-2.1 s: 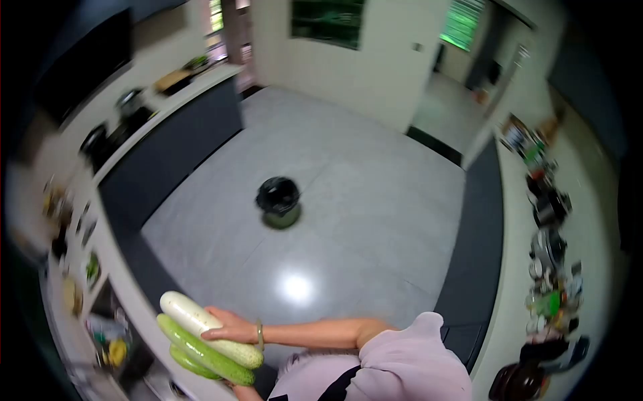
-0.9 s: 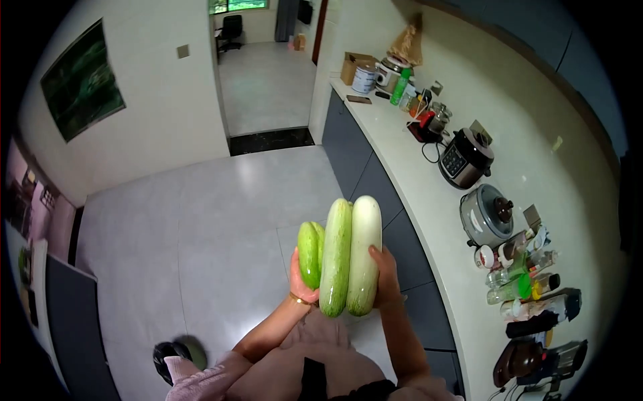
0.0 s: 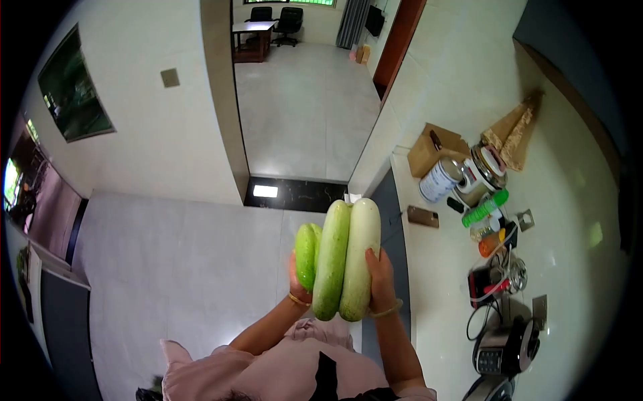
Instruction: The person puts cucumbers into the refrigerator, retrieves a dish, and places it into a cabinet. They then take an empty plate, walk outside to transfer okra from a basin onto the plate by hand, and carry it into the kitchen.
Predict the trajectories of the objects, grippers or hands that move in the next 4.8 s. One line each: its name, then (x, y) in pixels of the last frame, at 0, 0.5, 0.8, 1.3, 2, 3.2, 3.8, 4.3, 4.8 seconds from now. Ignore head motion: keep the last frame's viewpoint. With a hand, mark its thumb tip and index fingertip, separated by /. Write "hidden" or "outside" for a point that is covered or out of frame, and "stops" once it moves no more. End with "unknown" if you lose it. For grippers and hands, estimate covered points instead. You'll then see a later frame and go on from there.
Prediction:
pale white cucumber: (361, 259) (341, 112) (308, 86) (292, 52) (254, 39) (193, 36) (160, 51) (139, 70) (134, 76)
long light green cucumber: (332, 260) (321, 124) (295, 94) (281, 59) (247, 44) (189, 45) (169, 49) (163, 58) (163, 56)
speckled green cucumber: hidden hidden hidden (285, 56) (249, 42) (189, 43) (167, 49) (159, 59) (159, 58)
short green cucumber: (306, 257) (302, 132) (281, 100) (270, 66) (241, 49) (186, 47) (170, 49) (166, 56) (166, 54)
right refrigerator door: hidden hidden hidden hidden hidden (160, 41) (160, 41) (160, 41) (121, 47)
left hand: (297, 249)/(321, 240) (297, 130)/(312, 125) (275, 99)/(285, 92) (268, 66)/(276, 62) (237, 50)/(241, 46) (184, 47)/(186, 45) (170, 49)/(165, 49) (165, 56)/(158, 61) (166, 53)/(158, 59)
right hand: (368, 251)/(363, 245) (341, 105)/(339, 108) (306, 81)/(307, 84) (293, 48)/(290, 53) (254, 36)/(252, 39) (194, 35)/(191, 38) (163, 49)/(158, 50) (141, 70)/(138, 72) (136, 75)/(133, 78)

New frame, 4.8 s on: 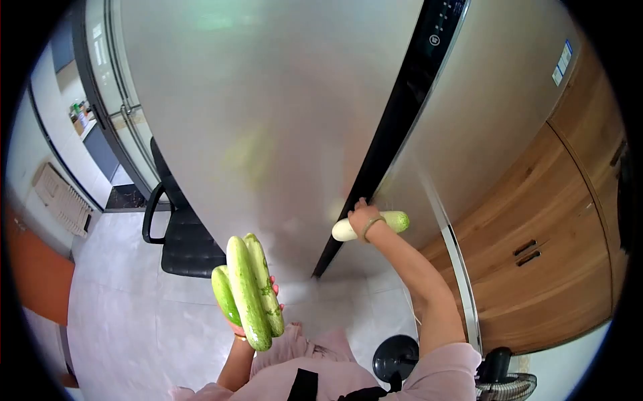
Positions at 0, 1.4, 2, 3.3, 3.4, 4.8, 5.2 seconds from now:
pale white cucumber: (371, 226) (451, 335) (429, 318) (353, 194) (351, 193) (354, 172) (354, 172)
long light green cucumber: (247, 293) (377, 284) (384, 244) (359, 221) (359, 220) (363, 196) (365, 192)
speckled green cucumber: (265, 285) (369, 282) (385, 255) (361, 232) (360, 231) (362, 209) (347, 200)
short green cucumber: (225, 295) (335, 283) (357, 248) (338, 232) (338, 231) (343, 210) (343, 209)
right refrigerator door: (477, 125) (518, 219) (464, 210) stops
left hand: (222, 293)/(258, 273) (333, 275)/(369, 268) (350, 237)/(384, 243) (334, 224)/(360, 225) (334, 224)/(359, 224) (336, 205)/(355, 200) (334, 207)/(343, 202)
right hand: (364, 232)/(356, 215) (433, 349)/(450, 330) (416, 337)/(430, 321) (344, 198)/(352, 195) (342, 197)/(350, 195) (363, 201)/(360, 203) (360, 206)/(360, 198)

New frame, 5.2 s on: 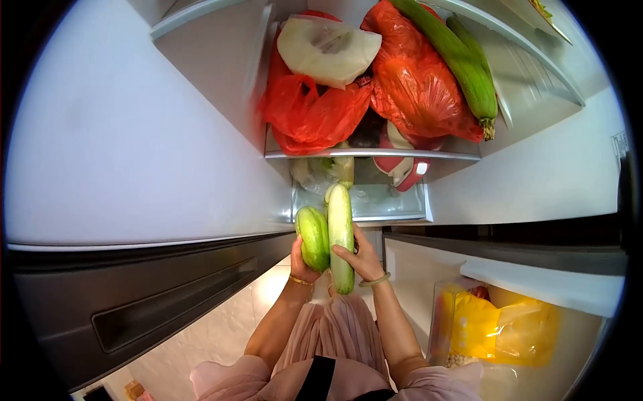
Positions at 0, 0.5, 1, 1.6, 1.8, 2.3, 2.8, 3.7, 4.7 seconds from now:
long light green cucumber: (341, 239) (354, 199) (344, 171) (357, 146) stops
speckled green cucumber: (329, 216) (326, 227) (322, 238) (322, 241) (321, 240) (319, 248) (323, 235) (335, 172) (335, 172)
short green cucumber: (313, 239) (301, 237) (299, 246) (298, 247) (297, 247) (295, 251) (298, 243) hidden hidden
clear bag of leafy greens: (313, 172) (313, 172) hidden hidden hidden (370, 178) (380, 207) (393, 215) (377, 209)
left hand: (297, 235)/(316, 223) (286, 233)/(307, 220) (282, 237)/(314, 223) (279, 240)/(309, 225) (279, 238)/(312, 223) (276, 243)/(308, 233) (283, 237)/(318, 223) (312, 142)/(318, 140) (325, 145)/(316, 135)
right hand: (337, 248)/(347, 220) (352, 196)/(350, 190) (333, 141)/(345, 131) (323, 134)/(329, 125) (333, 131)/(337, 124) (398, 192)/(388, 183) (407, 230)/(397, 220) (415, 240)/(405, 229) (402, 231)/(392, 221)

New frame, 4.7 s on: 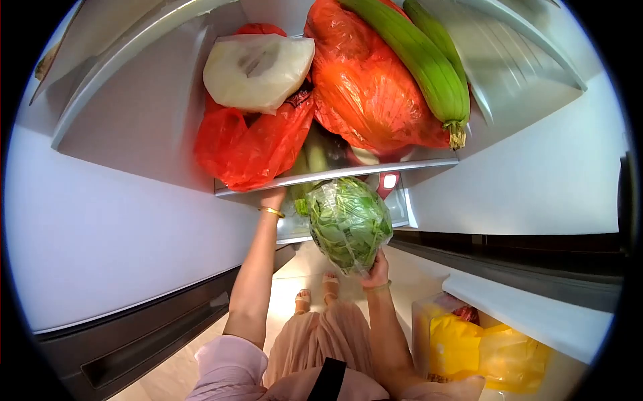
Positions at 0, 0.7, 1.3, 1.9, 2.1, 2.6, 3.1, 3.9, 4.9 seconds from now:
right refrigerator door: (507, 331) (507, 331) (507, 331) (507, 331) (507, 331) (507, 331) hidden hidden (595, 301)
clear bag of leafy greens: (349, 224) (316, 187) (303, 173) (285, 190) stops
left hand: (285, 167)/(277, 156) (267, 198)/(263, 189) (273, 193)/(269, 188) (284, 238)/(292, 235) (291, 293)/(304, 309) (237, 378)/(245, 386) (226, 390)/(235, 397) outside unknown
right hand: (375, 245)/(365, 236) (326, 216)/(325, 207) (297, 214)/(304, 186) (336, 244)/(326, 248) (306, 290)/(286, 296) outside outside outside unknown

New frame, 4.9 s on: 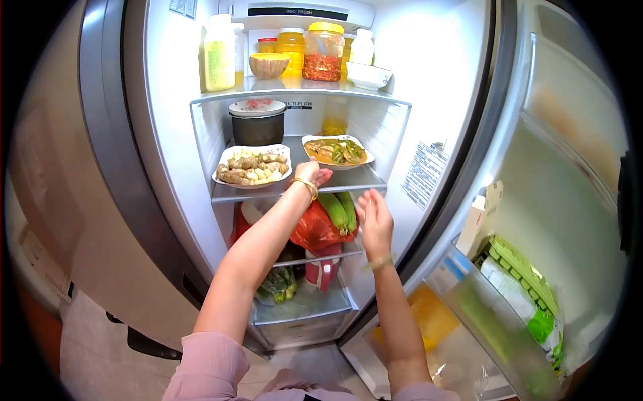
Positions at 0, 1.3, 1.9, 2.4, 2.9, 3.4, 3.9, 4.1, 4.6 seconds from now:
right refrigerator door: (527, 276) (527, 276) (527, 276) (527, 276) (488, 312) (484, 322) (433, 300) (447, 273) hidden
white dish of fish and green peppers: (337, 151) (340, 157) (309, 258) (261, 374) outside outside outside outside outside
left hand: (311, 156)/(321, 165) (309, 157)/(312, 161) (259, 276)/(266, 270) (215, 388)/(221, 376) outside unknown
right hand: (370, 203)/(370, 194) (376, 171)/(373, 172) (369, 284)/(370, 272) outside/(328, 390) outside outside (342, 371)/(360, 356) (354, 348)/(368, 335) (274, 357)/(278, 360)

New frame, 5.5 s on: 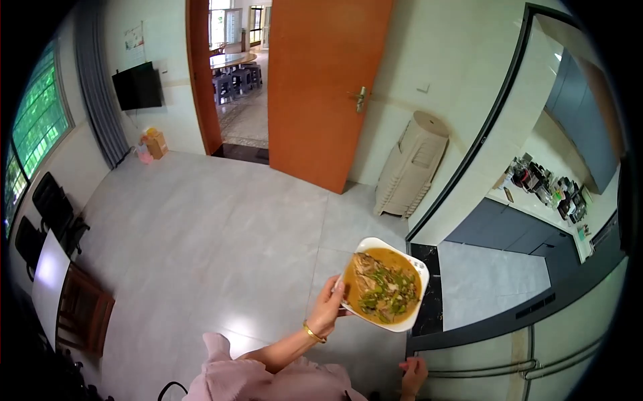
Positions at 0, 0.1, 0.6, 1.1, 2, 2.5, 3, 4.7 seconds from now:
white dish of fish and green peppers: (383, 285) (384, 282) (397, 284) (392, 287) (391, 314) (385, 334) (382, 357) (334, 387)
left hand: (341, 283)/(346, 278) (342, 277)/(348, 273) (336, 288)/(347, 287) (361, 257)/(370, 261) (388, 270)/(392, 283) (411, 299)/(407, 311) (426, 328)/(418, 346) outside
right hand: (413, 359)/(408, 361) (407, 369)/(403, 369) (391, 373)/(388, 374) (370, 363)/(368, 365) (331, 371)/(331, 371) (272, 357)/(271, 362) (233, 337)/(209, 334) (188, 331)/(161, 320)

